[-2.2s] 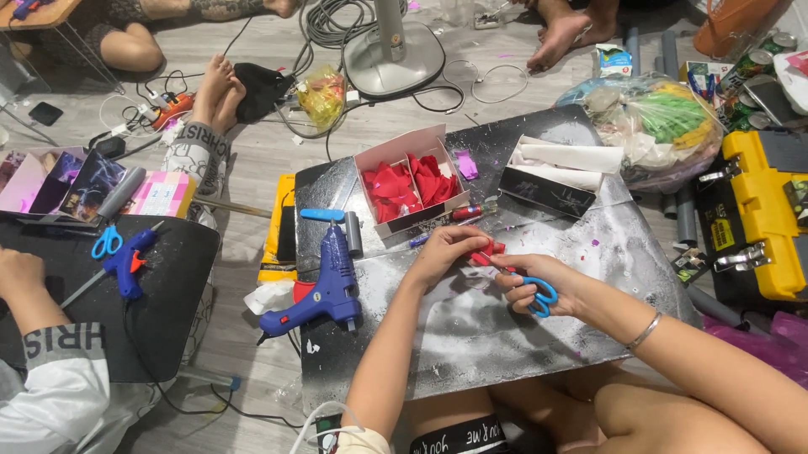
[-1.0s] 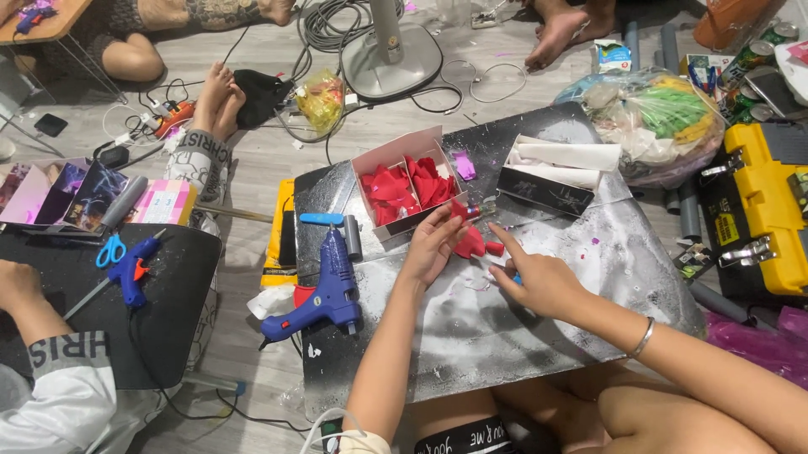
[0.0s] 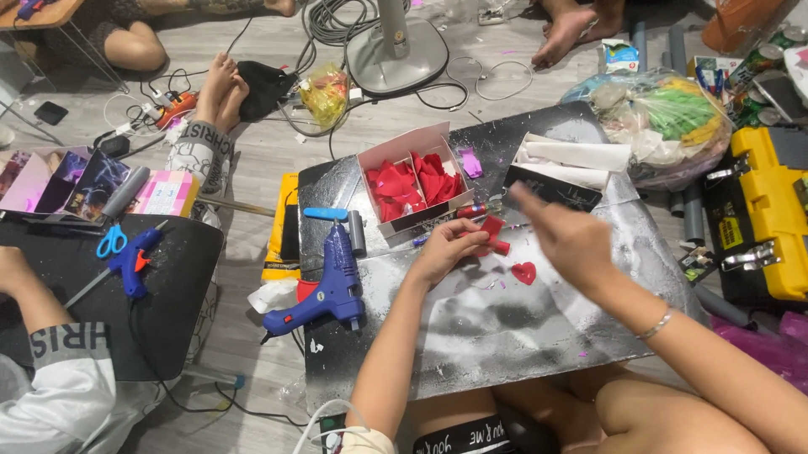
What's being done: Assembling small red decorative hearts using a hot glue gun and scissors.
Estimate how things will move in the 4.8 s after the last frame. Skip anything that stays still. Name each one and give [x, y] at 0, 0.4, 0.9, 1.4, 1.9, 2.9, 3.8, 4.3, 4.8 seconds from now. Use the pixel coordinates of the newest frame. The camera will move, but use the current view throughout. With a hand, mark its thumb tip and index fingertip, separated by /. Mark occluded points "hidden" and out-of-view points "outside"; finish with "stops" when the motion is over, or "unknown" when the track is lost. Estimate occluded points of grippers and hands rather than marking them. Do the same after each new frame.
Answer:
blue-handled scissors: [540, 262] [548, 257] [558, 246] stops
red ribbon strip: [490, 231] [481, 222] [475, 219] [483, 215] [486, 238] [499, 350] [488, 337] [492, 349] [522, 399]
left hand: [483, 237]/[479, 234] [474, 228]/[474, 223] [469, 226]/[469, 221] [477, 218]/[474, 205] [500, 284]/[490, 268] [457, 355]/[433, 351] [454, 340]/[467, 357] [465, 348]/[456, 365] [497, 383]/[489, 389]
right hand: [535, 211]/[518, 187] [544, 287]/[531, 234] unknown

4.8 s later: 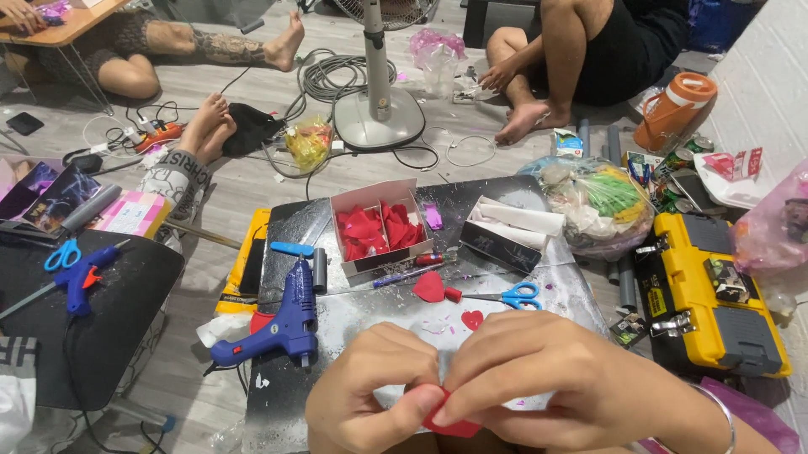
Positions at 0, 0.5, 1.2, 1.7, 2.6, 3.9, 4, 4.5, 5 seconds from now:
red ribbon strip: [451, 417] [452, 368] [475, 369] [469, 365] [490, 333] [474, 345] [474, 346] [468, 352] [468, 370]
left hand: [432, 404]/[425, 411] [426, 331]/[427, 309] [452, 368]/[424, 354] [456, 358]/[430, 344] [476, 372]/[437, 324] [463, 356]/[452, 322] [461, 360]/[450, 326] [474, 368]/[469, 350] [475, 392]/[465, 376]
right hand: [485, 421]/[450, 425] [477, 399]/[458, 382] [492, 405]/[493, 364] [484, 397]/[481, 361] [501, 349]/[525, 306] [497, 368]/[502, 347] [497, 372]/[501, 352] [489, 373]/[493, 360] [490, 385]/[494, 373]

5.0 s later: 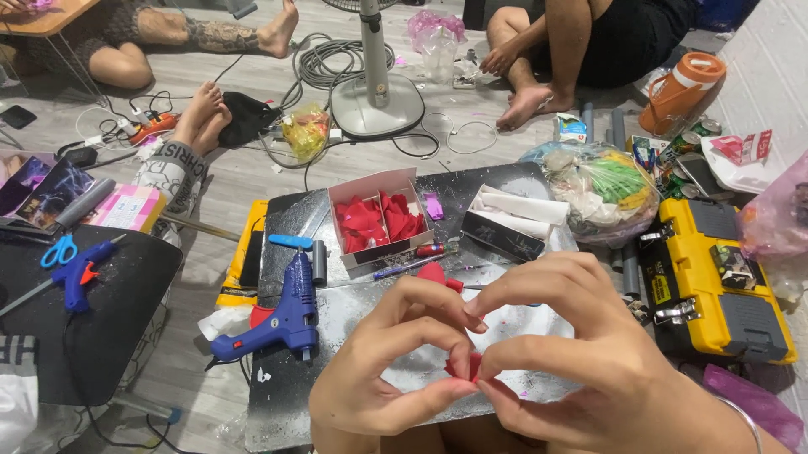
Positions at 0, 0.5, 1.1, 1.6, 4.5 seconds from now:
red ribbon strip: [465, 367] [472, 366] [473, 363] [464, 358] [457, 328]
left hand: [472, 390]/[461, 374] [474, 392]/[467, 365] [465, 372]/[459, 359] [459, 364]/[446, 343] [443, 340]/[439, 318]
right hand: [487, 382]/[491, 371] [492, 383]/[495, 368] [490, 377]/[494, 366] [479, 377]/[483, 338] unknown

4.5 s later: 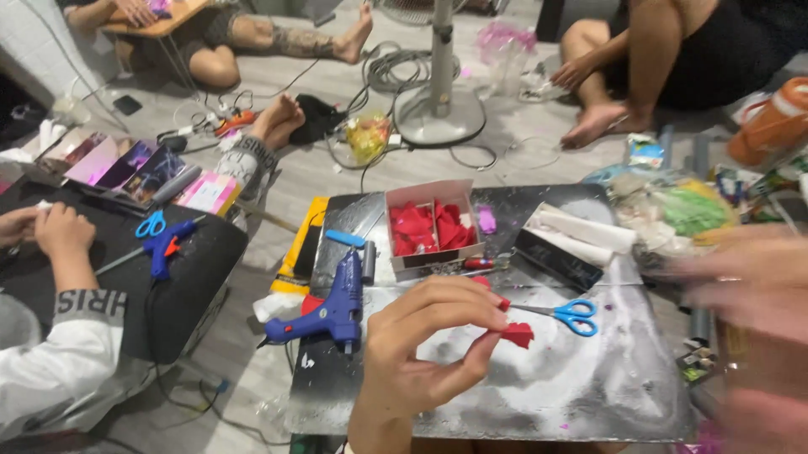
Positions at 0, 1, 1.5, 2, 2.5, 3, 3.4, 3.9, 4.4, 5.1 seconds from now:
red ribbon strip: [515, 334] [498, 388] [498, 382] [529, 375] [529, 375] [522, 370] [527, 371] [528, 371] [522, 380] [523, 397]
left hand: [499, 345]/[498, 322] [495, 396]/[495, 381] [485, 383]/[489, 358] [499, 385]/[505, 358] [493, 380]/[509, 373] [489, 388]/[508, 378] [511, 387]/[517, 365] [518, 382]/[515, 363] [513, 389]/[509, 375] [506, 403]/[509, 388]

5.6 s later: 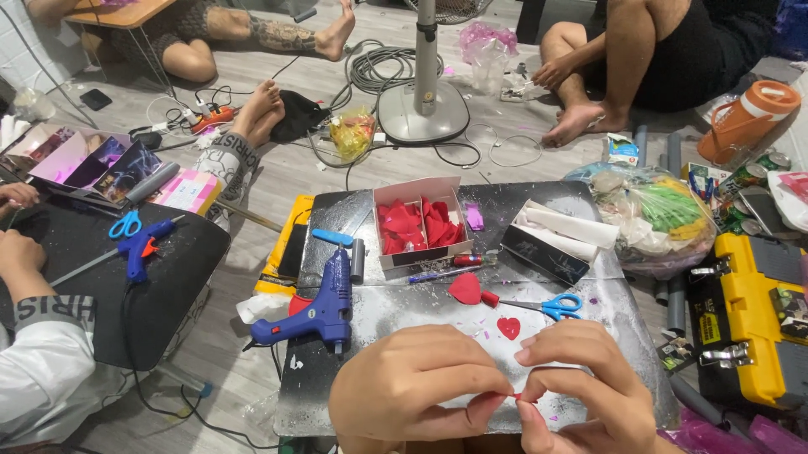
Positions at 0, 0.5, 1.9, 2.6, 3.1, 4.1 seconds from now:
red ribbon strip: [515, 396] [514, 391] [504, 377] [511, 386] [529, 389] [545, 403]
left hand: [494, 402]/[501, 387] [491, 402]/[499, 370] [487, 387]/[486, 369] [498, 385]/[493, 367] [507, 379]/[512, 373] [516, 402]/[530, 390]
right hand: [521, 402]/[531, 393] [530, 402]/[539, 392] [523, 402]/[541, 396] [517, 402]/[526, 385] [518, 406]/[546, 380] [541, 399]/[566, 399]

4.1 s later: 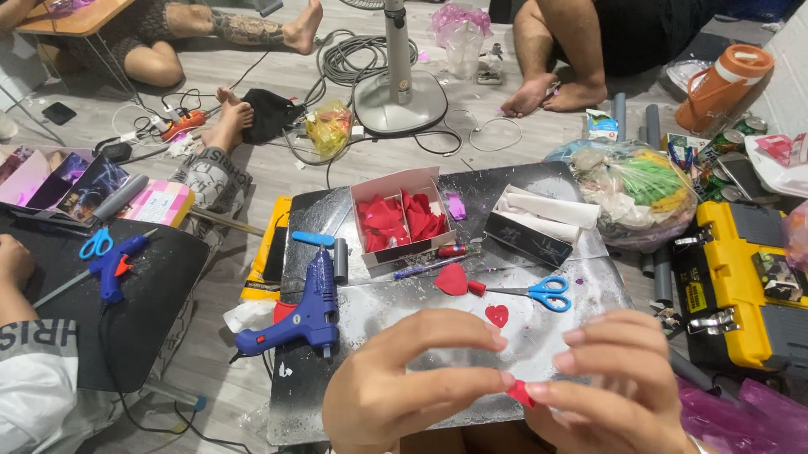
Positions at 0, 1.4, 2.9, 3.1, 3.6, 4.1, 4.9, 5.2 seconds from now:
blue-handled scissors: [537, 293] [537, 293] [556, 325] [537, 372] [506, 372] [504, 366] stops
red ribbon strip: [520, 393] [505, 399] [481, 352] [474, 345] [471, 344] [469, 337] [459, 337] [457, 337]
left hand: [489, 397]/[500, 383] [493, 409]/[505, 357] [477, 370]/[463, 336] [473, 364]/[459, 325] [473, 360]/[459, 325] [476, 355]/[461, 321] [467, 356]/[452, 319] [468, 356]/[448, 320]
right hand: [520, 388]/[542, 387] [507, 416]/[527, 391] [535, 334]/[524, 300] [517, 423]/[501, 339] [491, 431]/[491, 350] [489, 420]/[486, 350] [482, 417]/[477, 361] [486, 411]/[480, 363]

